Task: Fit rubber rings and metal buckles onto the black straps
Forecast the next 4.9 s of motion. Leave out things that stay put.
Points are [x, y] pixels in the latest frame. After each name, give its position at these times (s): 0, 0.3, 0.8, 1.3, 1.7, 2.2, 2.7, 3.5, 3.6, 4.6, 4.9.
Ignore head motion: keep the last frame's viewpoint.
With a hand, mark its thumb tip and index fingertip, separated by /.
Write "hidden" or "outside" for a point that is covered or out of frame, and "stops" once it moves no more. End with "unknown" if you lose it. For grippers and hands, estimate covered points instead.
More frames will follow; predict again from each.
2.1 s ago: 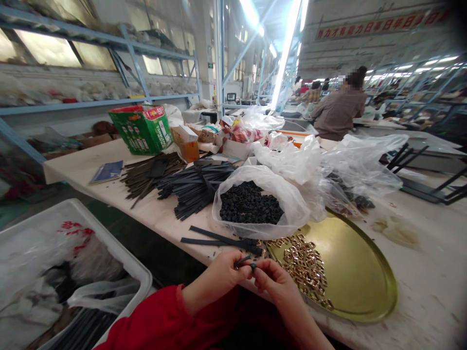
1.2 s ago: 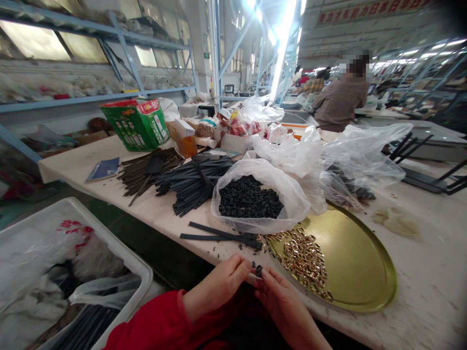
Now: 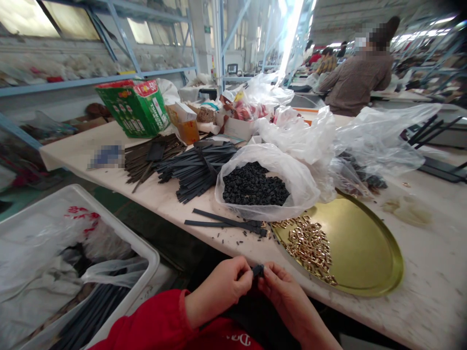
black strap: [255, 271] [256, 270] [256, 277] [266, 277] [257, 248] [265, 246] [266, 258] [270, 262] [272, 264] [272, 272] [258, 254]
small black rubber ring: [259, 269] [260, 268] [258, 275] [254, 279] hidden hidden hidden hidden hidden hidden hidden
gold metal buckle: hidden hidden hidden hidden hidden [285, 238] [275, 249] [265, 264] [263, 266] [261, 275] [251, 252]
left hand: [251, 273]/[249, 284] [250, 274]/[248, 284] [256, 281]/[255, 291] [256, 282]/[260, 287] [256, 253]/[258, 262] [264, 253]/[268, 262] [262, 262]/[262, 277] [267, 272]/[268, 284] [266, 275]/[268, 278] [264, 283]/[259, 287] [257, 259]/[256, 254]
right hand: [264, 268]/[263, 274] [263, 267]/[261, 273] [259, 279]/[258, 276] [252, 282]/[253, 278] [296, 238]/[289, 236] [287, 234]/[293, 240] [278, 244]/[278, 248] [268, 263]/[265, 257] [266, 265]/[265, 260] [264, 274]/[268, 281] [262, 249]/[260, 260]

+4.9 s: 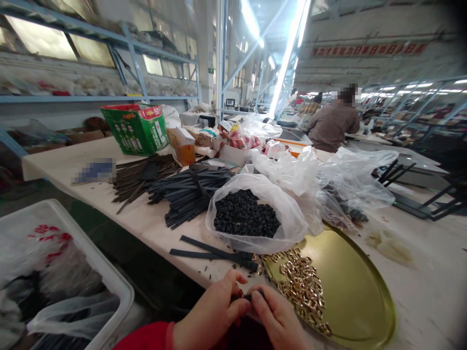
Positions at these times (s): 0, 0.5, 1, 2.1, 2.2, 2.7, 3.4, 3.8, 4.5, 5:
black strap: [250, 297] [245, 265] [245, 259] [243, 308] [242, 311] [247, 326] [256, 345] outside outside outside
gold metal buckle: [242, 295] hidden hidden [251, 305] [254, 313] [263, 321] [277, 349] outside outside outside
small black rubber ring: hidden hidden [256, 257] [258, 315] [257, 321] [259, 330] [256, 348] outside outside hidden
left hand: [248, 303]/[247, 296] [241, 269]/[241, 273] [248, 263]/[246, 272] [250, 312]/[247, 297] [252, 316]/[246, 307] [260, 337]/[256, 329] outside/[260, 349] outside outside outside
right hand: [253, 291]/[251, 305] [258, 228]/[254, 227] [261, 259]/[260, 258] [262, 312]/[254, 308] [259, 320]/[252, 319] [265, 317]/[273, 330] [260, 339]/outside outside outside/[247, 345] [256, 349]/[243, 336]

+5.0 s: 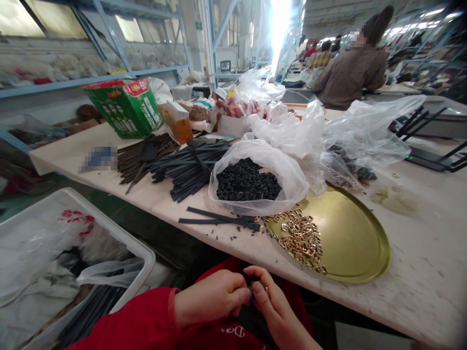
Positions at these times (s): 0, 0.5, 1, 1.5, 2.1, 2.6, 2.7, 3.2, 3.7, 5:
black strap: [249, 311] [237, 216] [218, 216] [222, 216] stops
black strap: hidden hidden [186, 187] [215, 224] [214, 253] [224, 234] [213, 248] [219, 235] [244, 218] [249, 263]
small black rubber ring: hidden hidden hidden hidden hidden hidden hidden hidden [257, 204] [253, 260]
left hand: [253, 295]/[245, 312] [234, 221]/[233, 223] [190, 186]/[190, 186] [225, 238]/[226, 233] [197, 236]/[203, 232] [224, 238]/[226, 243] [227, 236]/[230, 236] [226, 230]/[232, 224] [237, 225]/[245, 230] [246, 266]/[242, 281]
right hand: [254, 284]/[244, 277] [248, 227]/[242, 219] [241, 228]/[240, 215] [238, 251]/[236, 263] [252, 284]/[263, 304] [266, 203]/[263, 203] [262, 193]/[259, 192] [258, 193]/[255, 193] [258, 205]/[260, 204] [252, 266]/[253, 260]

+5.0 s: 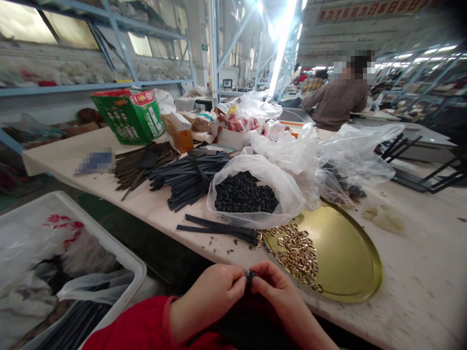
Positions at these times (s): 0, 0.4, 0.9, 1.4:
black strap: [248, 279] [262, 279] [249, 252] [247, 245]
left hand: [245, 281]/[240, 298] [247, 290]/[247, 305] [244, 260]/[245, 261] [249, 249]/[251, 254]
right hand: [251, 282]/[252, 275] [253, 285]/[254, 280] [285, 242]/[280, 243] [266, 243]/[263, 242]

